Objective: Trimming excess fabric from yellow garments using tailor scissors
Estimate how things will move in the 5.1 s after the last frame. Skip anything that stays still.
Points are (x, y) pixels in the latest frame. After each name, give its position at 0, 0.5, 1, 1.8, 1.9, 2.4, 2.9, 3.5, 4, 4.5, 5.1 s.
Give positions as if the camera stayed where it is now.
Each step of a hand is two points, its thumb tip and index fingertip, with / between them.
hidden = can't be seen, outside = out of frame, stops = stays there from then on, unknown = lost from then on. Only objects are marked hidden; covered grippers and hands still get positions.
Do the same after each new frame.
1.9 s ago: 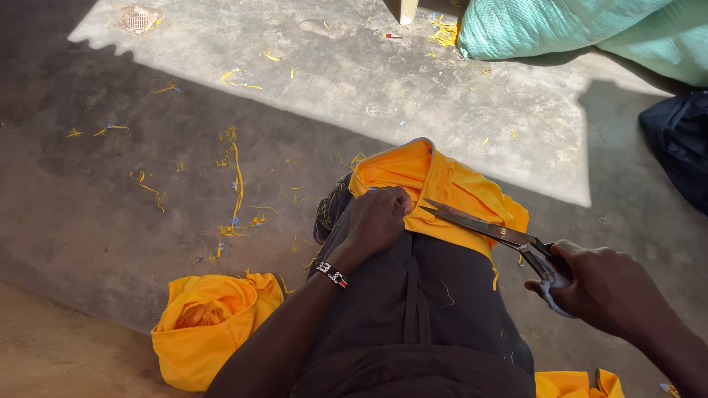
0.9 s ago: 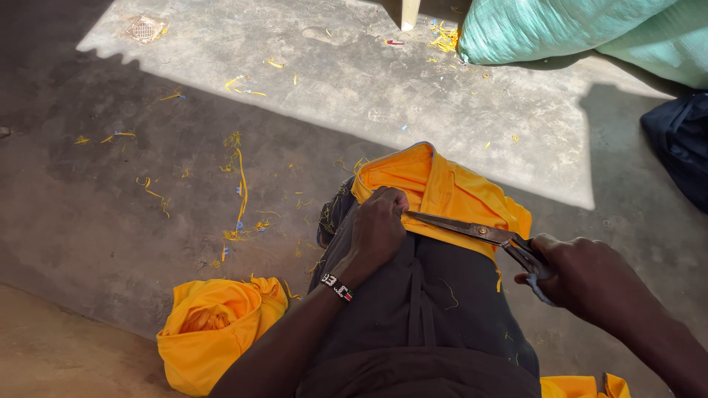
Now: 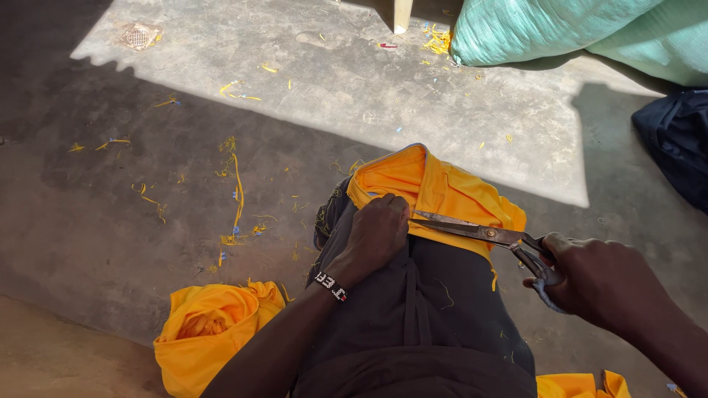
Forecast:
large metal tailor scissors: (492, 233) (482, 230) (491, 199) (454, 146) (454, 146) (452, 146) (455, 145) (454, 144) (449, 144) (446, 149) (440, 247)
yellow polo shirt with blue trim: (440, 199) (440, 199) (436, 209) (429, 194) (428, 193) (431, 196) (425, 195) (422, 195) (422, 195) (418, 196) (432, 199)
left hand: (406, 217)/(402, 213) (407, 215)/(404, 212) (305, 205)/(298, 183) (428, 222)/(424, 213) (430, 218)/(425, 213) (417, 210)/(425, 213) (373, 184)/(375, 183) (341, 194)/(348, 193) (351, 181)/(355, 195) (336, 200)/(341, 198) (346, 204)/(351, 200)
right hand: (533, 286)/(555, 266) (527, 269)/(549, 257) (504, 256)/(536, 242) (453, 190)/(449, 194) (454, 191)/(449, 195) (451, 194)/(450, 197) (451, 196)/(455, 197) (451, 195)/(458, 197) (448, 195)/(459, 193) (445, 198)/(460, 193) (480, 293)/(488, 298)

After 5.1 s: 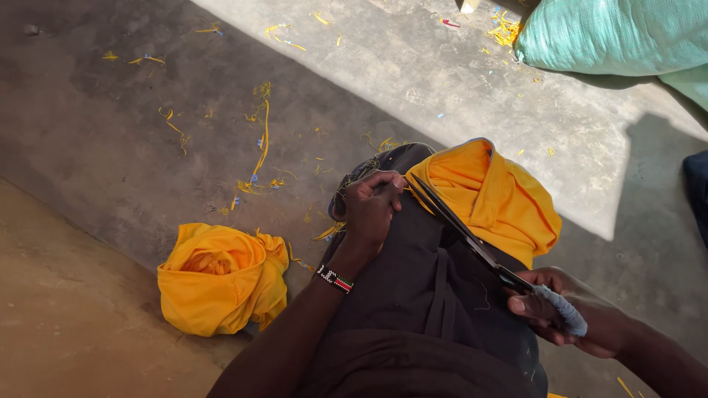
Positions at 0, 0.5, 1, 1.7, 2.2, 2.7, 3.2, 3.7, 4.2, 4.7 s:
large metal tailor scissors: (481, 250) (466, 244) (469, 246) (469, 242) (457, 234) (504, 116) (572, 158) (488, 197) (488, 198) (479, 200)
yellow polo shirt with blue trim: (489, 199) (490, 199) (492, 199) (493, 193) (493, 192) (478, 202) (475, 193) (467, 193) (461, 195) (462, 201)
left hand: (398, 184)/(404, 180) (398, 188)/(402, 183) (395, 186)/(397, 181) (391, 182)/(395, 177) (387, 179)/(393, 176) (405, 169)/(373, 152) (397, 177)/(402, 165) (415, 194)/(403, 194) (431, 196)/(431, 193) (425, 184)/(422, 187)
right hand: (515, 305)/(520, 312) (499, 288)/(495, 295) (505, 297)/(496, 298) (515, 283)/(510, 294) (494, 271)/(491, 286) (484, 170)/(528, 160) (529, 216)/(552, 197) (480, 246)/(501, 228) (481, 246)/(505, 227) (484, 252)/(501, 231)

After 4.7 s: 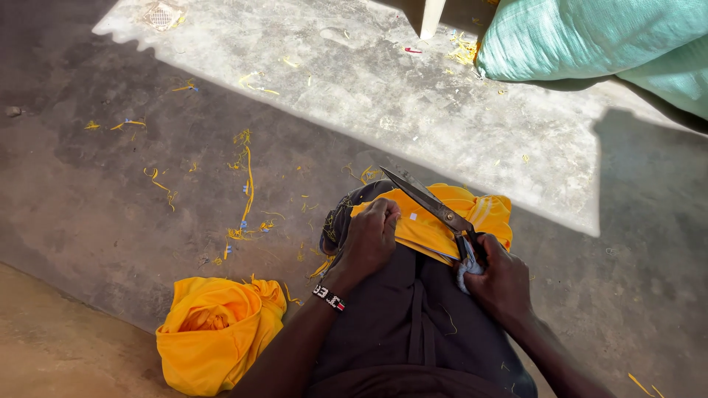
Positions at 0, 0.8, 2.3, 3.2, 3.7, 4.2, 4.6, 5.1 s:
large metal tailor scissors: (452, 219) (466, 252) (470, 255) (474, 244) (514, 247) (514, 265) stops
yellow polo shirt with blue trim: (437, 222) (441, 227) (449, 231) (438, 230) (448, 235) (451, 229) stops
left hand: (398, 212)/(396, 215) (397, 223)/(394, 219) (376, 220)/(380, 219) (300, 236)/(283, 213) (412, 215)/(417, 203) (439, 228)/(443, 224) (425, 218)/(428, 222) (434, 225)/(433, 223)
right hand: (465, 269)/(478, 246) (498, 299)/(519, 284) (486, 307)/(516, 279) (481, 298)/(518, 283) (509, 302)/(552, 301) (515, 318)/(546, 314) (522, 323)/(556, 314) (538, 322)/(569, 312)

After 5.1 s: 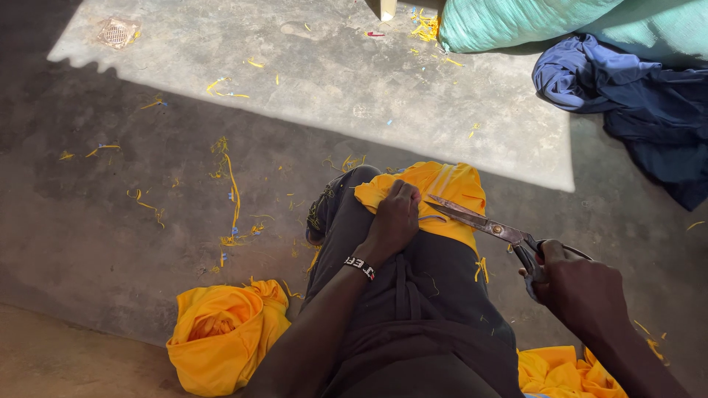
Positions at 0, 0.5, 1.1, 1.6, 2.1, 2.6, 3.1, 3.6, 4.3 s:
large metal tailor scissors: (501, 231) (498, 235) (487, 231) (485, 230) (480, 228) (488, 217) (432, 159) stops
yellow polo shirt with blue trim: (434, 199) (435, 200) (435, 199) (438, 199) (440, 199) (433, 204) (411, 198) stops
left hand: (417, 201)/(416, 199) (416, 201)/(413, 199) (419, 200)/(416, 199) (410, 196)/(409, 194) (411, 197)/(411, 195) (342, 193)/(349, 188) (368, 206)/(349, 179) (350, 198)/(354, 196) (314, 198)/(317, 193)
right hand: (527, 276)/(555, 262) (517, 283)/(546, 266) (509, 276)/(538, 264) (499, 279)/(532, 265) (502, 272)/(531, 263) (486, 269)/(526, 263) (435, 203)/(453, 190) stops

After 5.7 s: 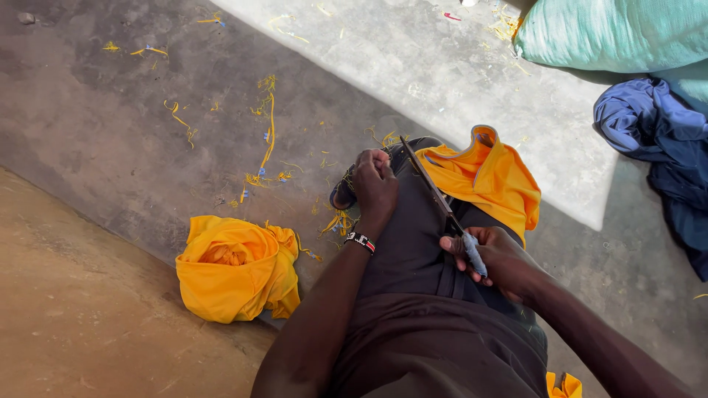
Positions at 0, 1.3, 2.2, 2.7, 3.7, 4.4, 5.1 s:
large metal tailor scissors: (444, 207) (516, 187) (594, 199) (593, 202) (516, 268) (452, 291) (449, 307)
yellow polo shirt with blue trim: (487, 180) (490, 182) (506, 185) (457, 195) (393, 161) (411, 155) (415, 168)
left hand: (386, 166)/(386, 160) (477, 197)/(477, 178) (443, 177)/(440, 174) (327, 170)/(324, 168) (348, 184)/(353, 166) (362, 178)/(373, 139) (379, 171)/(364, 160)
right hand: (445, 243)/(461, 257) (496, 227)/(492, 234) (565, 247)/(564, 252) (562, 244)/(562, 244) (558, 333)/(524, 321) (501, 315)/(498, 322) (437, 210)/(436, 207)

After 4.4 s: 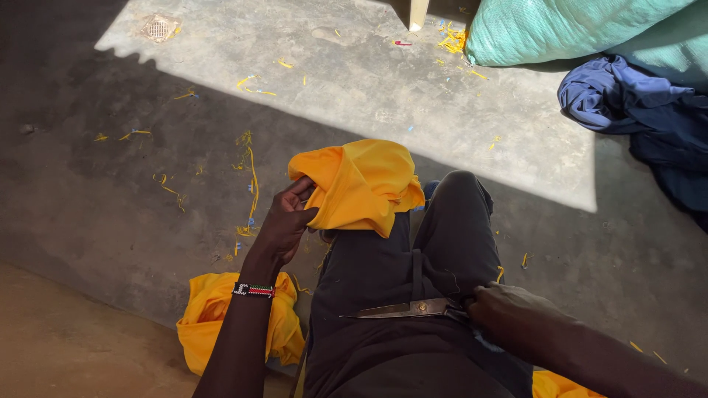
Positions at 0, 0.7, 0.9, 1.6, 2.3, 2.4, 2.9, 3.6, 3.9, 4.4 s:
large metal tailor scissors: (426, 307) (417, 325) (417, 325) (417, 325) (417, 325) (417, 325) (417, 325) (417, 325) (417, 325) (408, 290)
yellow polo shirt with blue trim: (358, 186) (365, 197) (351, 200) (354, 206) (481, 215) (471, 225) (433, 195) (451, 206) (414, 200) (403, 194)
left hand: (319, 215)/(324, 177) (335, 206)/(322, 197) (370, 215)/(358, 192) (314, 200)/(319, 199) (498, 212)/(464, 129) (472, 166)/(469, 143) (348, 178)/(339, 168) (334, 209)/(343, 187) (342, 225)/(326, 211) (339, 222)/(339, 215)
right hand: (481, 323)/(481, 330) (396, 231)/(395, 229) (385, 264)/(379, 263) (414, 222)/(415, 217) (550, 118)/(558, 106) (503, 142)/(511, 112) (508, 179)/(505, 175) (542, 299)/(532, 253) (497, 309)/(485, 293) (476, 322)/(454, 291)

